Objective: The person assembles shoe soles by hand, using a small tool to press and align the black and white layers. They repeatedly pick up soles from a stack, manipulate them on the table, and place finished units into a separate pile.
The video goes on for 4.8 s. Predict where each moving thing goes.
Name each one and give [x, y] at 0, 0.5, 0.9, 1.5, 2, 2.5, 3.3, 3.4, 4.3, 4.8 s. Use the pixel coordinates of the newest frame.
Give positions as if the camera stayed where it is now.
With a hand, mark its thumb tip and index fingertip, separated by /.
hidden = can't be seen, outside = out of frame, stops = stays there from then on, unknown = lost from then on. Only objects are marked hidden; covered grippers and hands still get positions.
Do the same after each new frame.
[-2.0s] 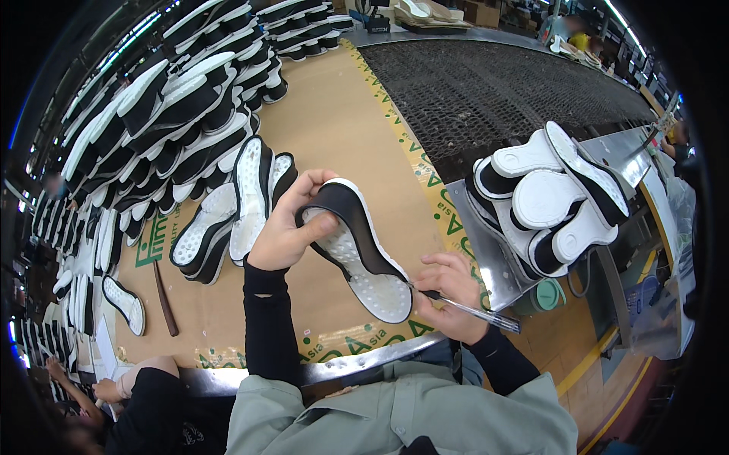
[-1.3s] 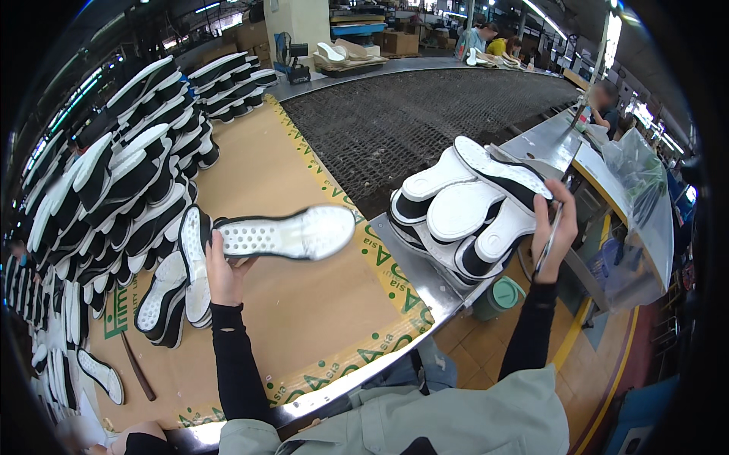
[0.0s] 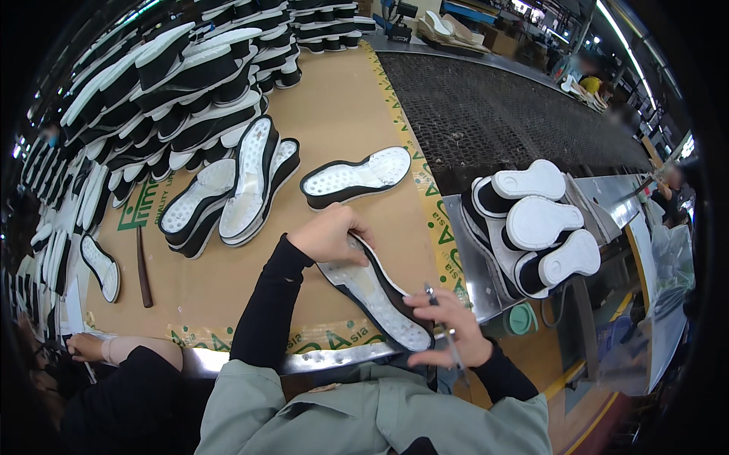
clear pen tool: [447, 332] [447, 266] [441, 265] [430, 277] [443, 285] [442, 294] [464, 342] [462, 342] stops
black and white wedge sole: [376, 293] [379, 300] [379, 303] [377, 302] [379, 300] [374, 294] [367, 280] [366, 279] [354, 263] [354, 259]
left hand: [362, 265]/[369, 247] [360, 271]/[363, 253] [363, 273]/[366, 254] [362, 271]/[363, 253] [360, 271]/[361, 254] [349, 266]/[353, 248] [342, 271]/[357, 244] [361, 303]/[387, 270] [386, 326]/[406, 296] [386, 326]/[404, 296]
right hand: [412, 355]/[415, 317] [397, 267]/[392, 255] [386, 265]/[383, 259] [377, 267]/[379, 260] [391, 288]/[394, 283] [390, 292]/[392, 286] [424, 322]/[428, 315] stops

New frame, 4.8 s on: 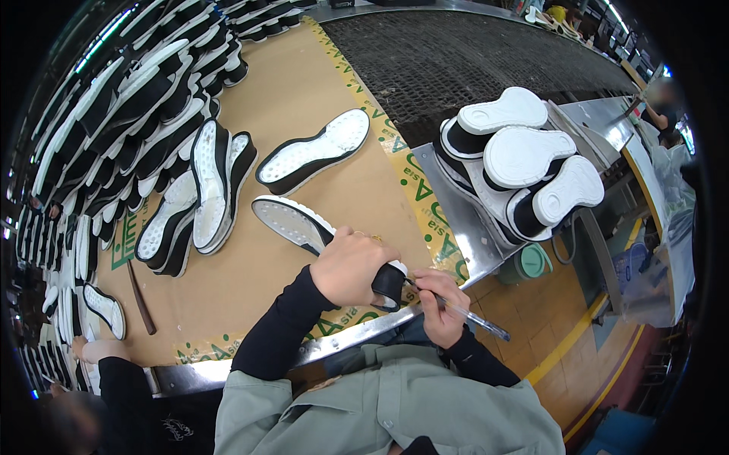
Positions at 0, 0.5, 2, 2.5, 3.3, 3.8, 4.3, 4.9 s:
clear pen tool: [460, 309] [459, 308] [442, 228] [420, 260] [409, 266] [404, 259] [407, 246] [437, 255]
black and white wedge sole: [323, 239] [323, 240] [311, 252] [302, 250] [292, 249] [295, 249] [296, 244] [297, 239]
left hand: [378, 301]/[390, 266] [378, 300]/[388, 266] [302, 265]/[299, 168] [287, 267]/[285, 178] [278, 275]/[280, 175] [279, 272]/[281, 178] [275, 256]/[278, 169] [272, 244]/[275, 165]
right hand: [417, 291]/[418, 284] [417, 288]/[418, 282] [342, 211]/[333, 200] [329, 235]/[325, 224] [308, 235]/[309, 218] [316, 228]/[312, 217] [319, 227]/[319, 212] [361, 254]/[359, 249]

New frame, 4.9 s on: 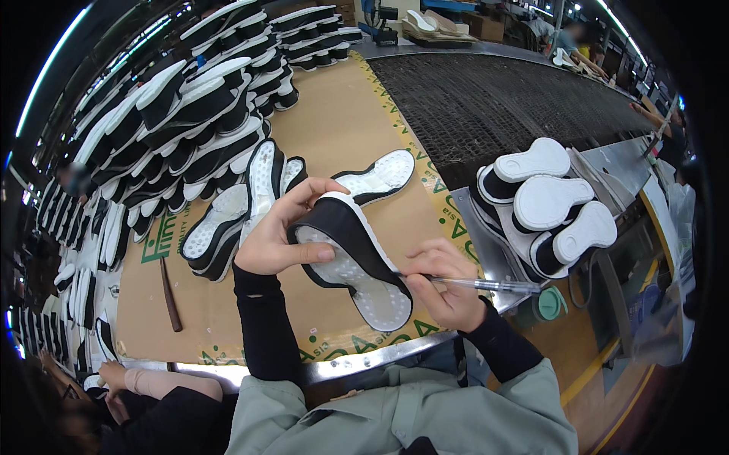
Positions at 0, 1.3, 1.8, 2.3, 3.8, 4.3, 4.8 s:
clear pen tool: [473, 283] [497, 276] [502, 267] [501, 263] [482, 272] [485, 266] [485, 264]
black and white wedge sole: [374, 179] [374, 179] [374, 179] [374, 196] hidden [185, 277] [185, 277]
black and white wedge sole: [355, 259] [367, 251] [366, 169] [364, 171] [179, 235] stops
black and white wedge sole: hidden hidden hidden hidden [490, 193] [497, 186] [502, 183]
left hand: [335, 260]/[343, 193] [360, 222]/[355, 179] [327, 161]/[307, 161] [359, 206]/[325, 171] [194, 233]/[168, 214] [493, 193]/[489, 153] [496, 194]/[498, 168]
right hand: [408, 278]/[407, 274] [458, 265]/[454, 262] [477, 259]/[469, 262] [475, 257]/[467, 261] [457, 268]/[448, 269] stops

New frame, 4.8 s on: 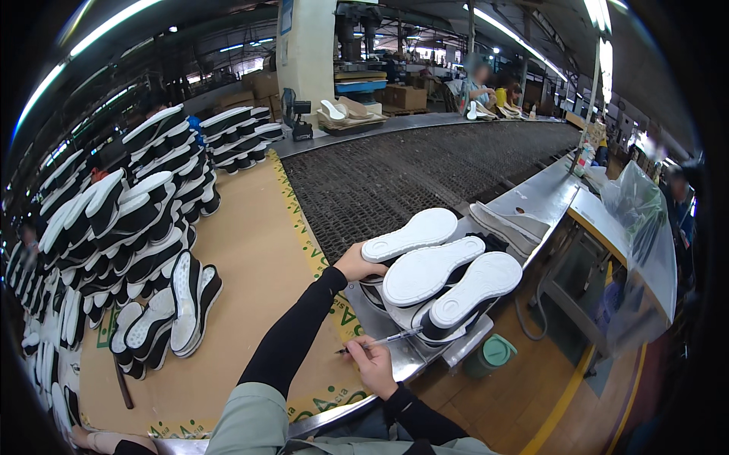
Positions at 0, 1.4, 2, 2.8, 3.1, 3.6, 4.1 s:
clear pen tool: [382, 340] [393, 340] [398, 341] [403, 341] [380, 343] [336, 356] [322, 369]
black and white wedge sole: [410, 235] [214, 307] [249, 342] [266, 359] [259, 375] [264, 381] [262, 380]
black and white wedge sole: [393, 262] [270, 277] stops
left hand: [388, 273]/[389, 248] [185, 288]/[175, 270] [312, 359]/[309, 315] [266, 365]/[246, 324] [264, 374]/[244, 345] [271, 384]/[258, 352] [275, 384]/[263, 353]
right hand: [350, 344]/[345, 346] [366, 339]/[360, 342] [375, 337]/[368, 341] [382, 336]/[375, 337] [352, 341]/[347, 338] [291, 353]/[297, 364] [273, 362]/[284, 366]

